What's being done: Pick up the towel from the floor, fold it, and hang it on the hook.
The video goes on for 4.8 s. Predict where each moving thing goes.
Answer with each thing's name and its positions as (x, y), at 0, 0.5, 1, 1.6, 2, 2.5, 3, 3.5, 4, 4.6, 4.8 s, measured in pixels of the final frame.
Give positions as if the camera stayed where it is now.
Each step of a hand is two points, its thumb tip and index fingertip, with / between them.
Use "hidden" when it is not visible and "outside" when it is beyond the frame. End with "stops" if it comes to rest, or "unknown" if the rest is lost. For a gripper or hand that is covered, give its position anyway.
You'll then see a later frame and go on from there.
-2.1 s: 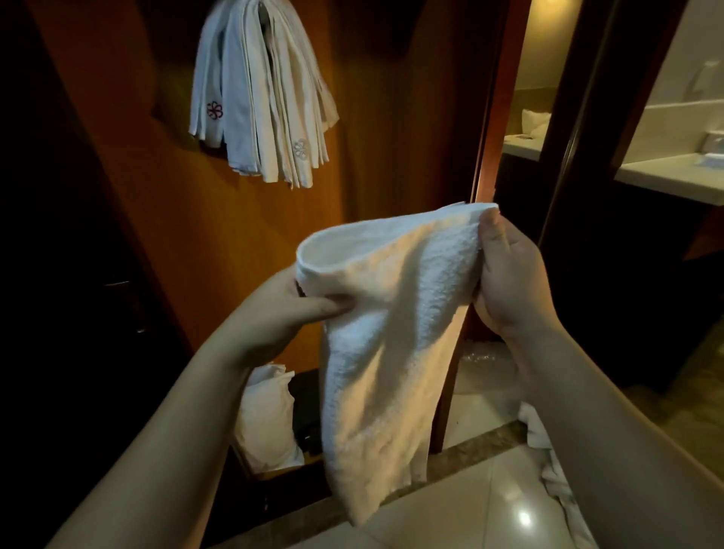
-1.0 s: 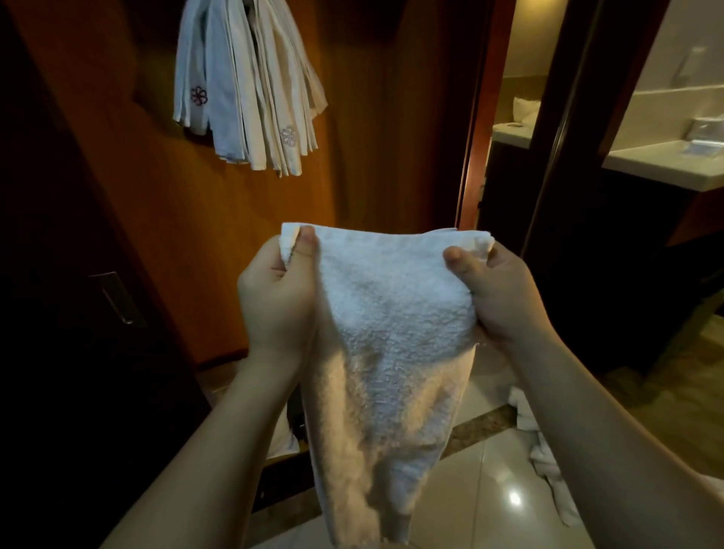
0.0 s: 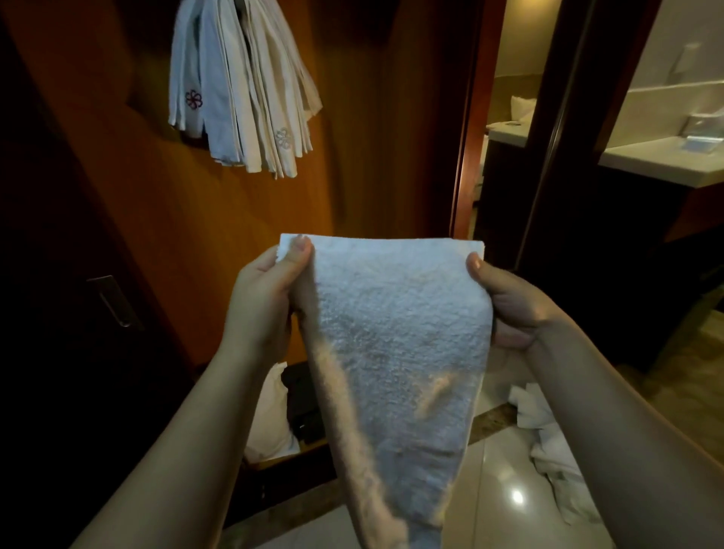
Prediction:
white towel with red flower emblem: (396, 379) (365, 410) (369, 432) (364, 405) (370, 392) (363, 370) (329, 348) (337, 333) (341, 331) (349, 315) (342, 305)
left hand: (308, 238)/(331, 250) (323, 287)/(336, 300) (351, 345)/(369, 352) (328, 325)/(373, 316) (350, 293)/(343, 264) (349, 228)/(349, 222) (326, 206)/(339, 210) (317, 163)/(311, 168) (292, 145)/(306, 147) (311, 128)/(311, 136) (304, 110)/(302, 120)
right hand: (459, 261)/(416, 268) (418, 299)/(408, 307) (362, 345)/(346, 338) (372, 311)/(364, 298) (370, 256)/(350, 287) (411, 271)/(362, 299) (358, 336)/(339, 317) (343, 340)/(342, 316) (360, 344)/(345, 328) (359, 333)/(352, 331) (355, 350)/(343, 338)

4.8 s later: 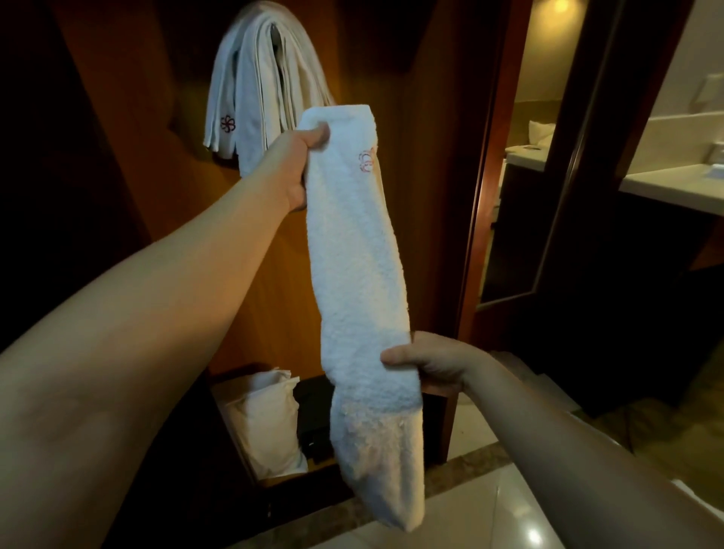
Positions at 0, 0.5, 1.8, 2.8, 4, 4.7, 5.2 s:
white towel with red flower emblem: (362, 323) (374, 352) (424, 167) (407, 230) (387, 266) (376, 180) (325, 90)
left hand: (334, 138)/(331, 147) (331, 180)/(311, 189) (364, 267)/(369, 264) (257, 293)/(250, 281) (281, 386)/(284, 370) (332, 371)/(332, 364) (295, 168)/(335, 173)
right hand: (374, 367)/(362, 355) (384, 361)/(368, 356) (441, 144)/(451, 163) (483, 191)/(484, 220) (452, 221)/(440, 232) (426, 152)/(396, 171) (345, 70)/(336, 100)

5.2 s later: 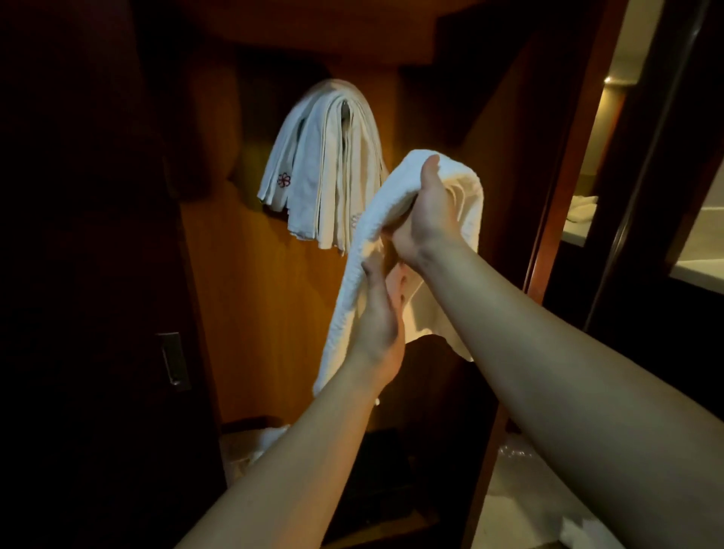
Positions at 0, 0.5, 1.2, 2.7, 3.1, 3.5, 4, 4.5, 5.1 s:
white towel with red flower emblem: (407, 175) (420, 134) (377, 79) (330, 74) (339, 76) (345, 79) (345, 79) hidden hidden
left hand: (371, 252)/(400, 252) (360, 179)/(365, 183) (318, 78)/(322, 84) (282, 64)/(302, 89) (274, 114)/(295, 138) (275, 156)/(279, 183) (349, 225)/(339, 218) (445, 405)/(439, 374) outside/(625, 532)
right hand: (425, 156)/(406, 179) (420, 135)/(409, 151) (407, 77)/(401, 89) (370, 68)/(352, 82) (380, 110)/(368, 131) (391, 154)/(382, 174) (409, 215)/(412, 211) (512, 423)/(514, 400) outside

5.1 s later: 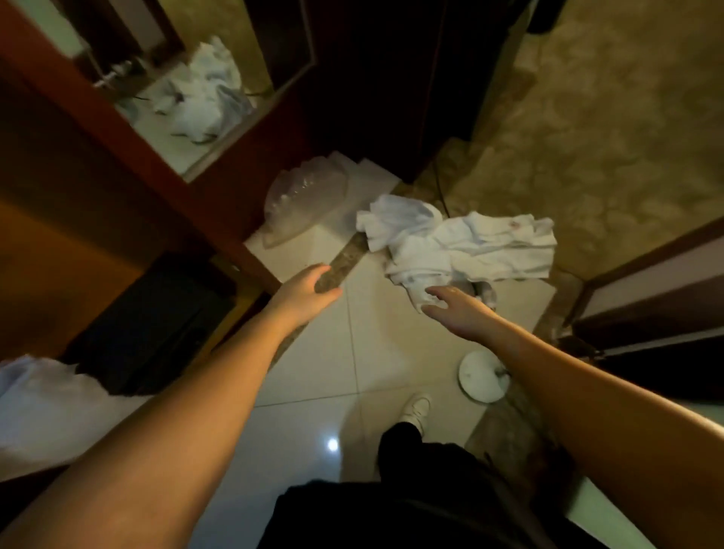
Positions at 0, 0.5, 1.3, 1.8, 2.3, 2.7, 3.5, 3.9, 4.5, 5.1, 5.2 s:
white towel with small dark emblem: (436, 272) (436, 272) (436, 272) (451, 274) (441, 255) (444, 241) (449, 203) (367, 199) outside outside outside
left hand: (341, 285)/(328, 263) (413, 270)/(403, 263) (396, 275)/(394, 274) (410, 277)/(406, 272) (428, 248)/(424, 244) (437, 212)/(438, 213) (469, 35)/(475, 45) outside unknown
right hand: (421, 308)/(426, 291) (482, 308)/(487, 308) (415, 273)/(413, 279) (417, 269)/(416, 271) (435, 240)/(434, 235) (472, 219)/(469, 216) (461, 140)/(491, 123) (320, 50)/(335, 67) outside outside outside

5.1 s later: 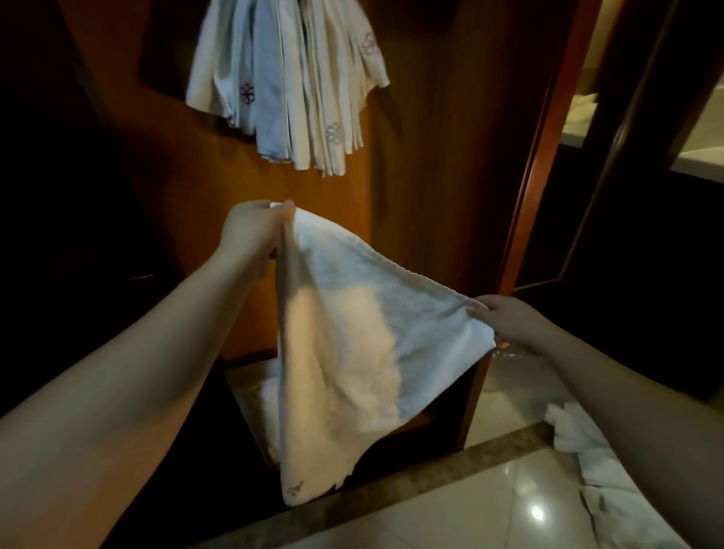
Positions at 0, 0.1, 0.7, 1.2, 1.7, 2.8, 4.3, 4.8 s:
white towel with small dark emblem: (356, 345) (348, 356) (419, 409) (422, 377) (382, 368) (335, 366) (363, 382) (356, 374)
left hand: (293, 199)/(294, 209) (287, 209)/(287, 216) (351, 262)/(373, 264) (385, 269)/(399, 267) (376, 244)/(390, 242) (285, 235)/(290, 236) (266, 247)/(276, 248) (264, 281)/(258, 277)
right hand: (465, 304)/(461, 310) (449, 300)/(440, 294) (387, 286)/(381, 255) (402, 264)/(407, 250) (385, 238)/(388, 229) (410, 309)/(407, 289) (437, 257)/(415, 262) (438, 232)/(410, 242)

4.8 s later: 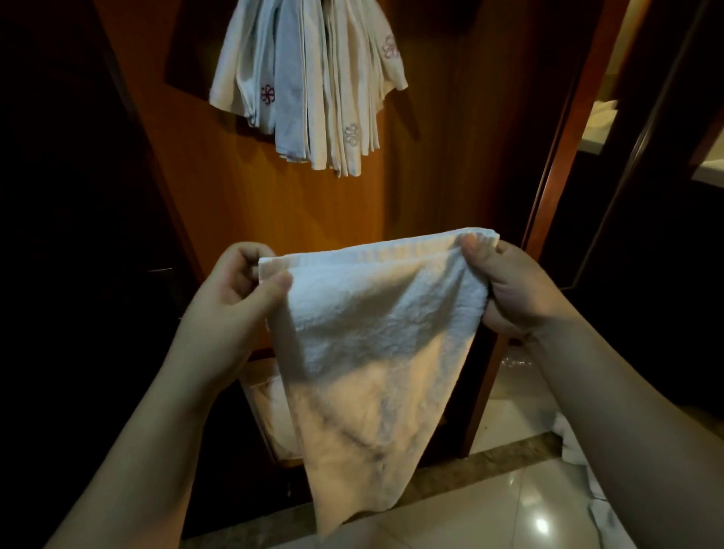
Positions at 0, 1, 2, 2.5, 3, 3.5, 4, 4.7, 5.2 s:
white towel with small dark emblem: (373, 368) (382, 419) (385, 447) (390, 433) (396, 418) (426, 386) (377, 319) (378, 304) (389, 300)
left hand: (286, 274)/(280, 271) (330, 331)/(343, 337) (376, 361)/(374, 338) unknown
right hand: (457, 232)/(428, 242) (433, 308)/(419, 314) (396, 359)/(375, 329) unknown

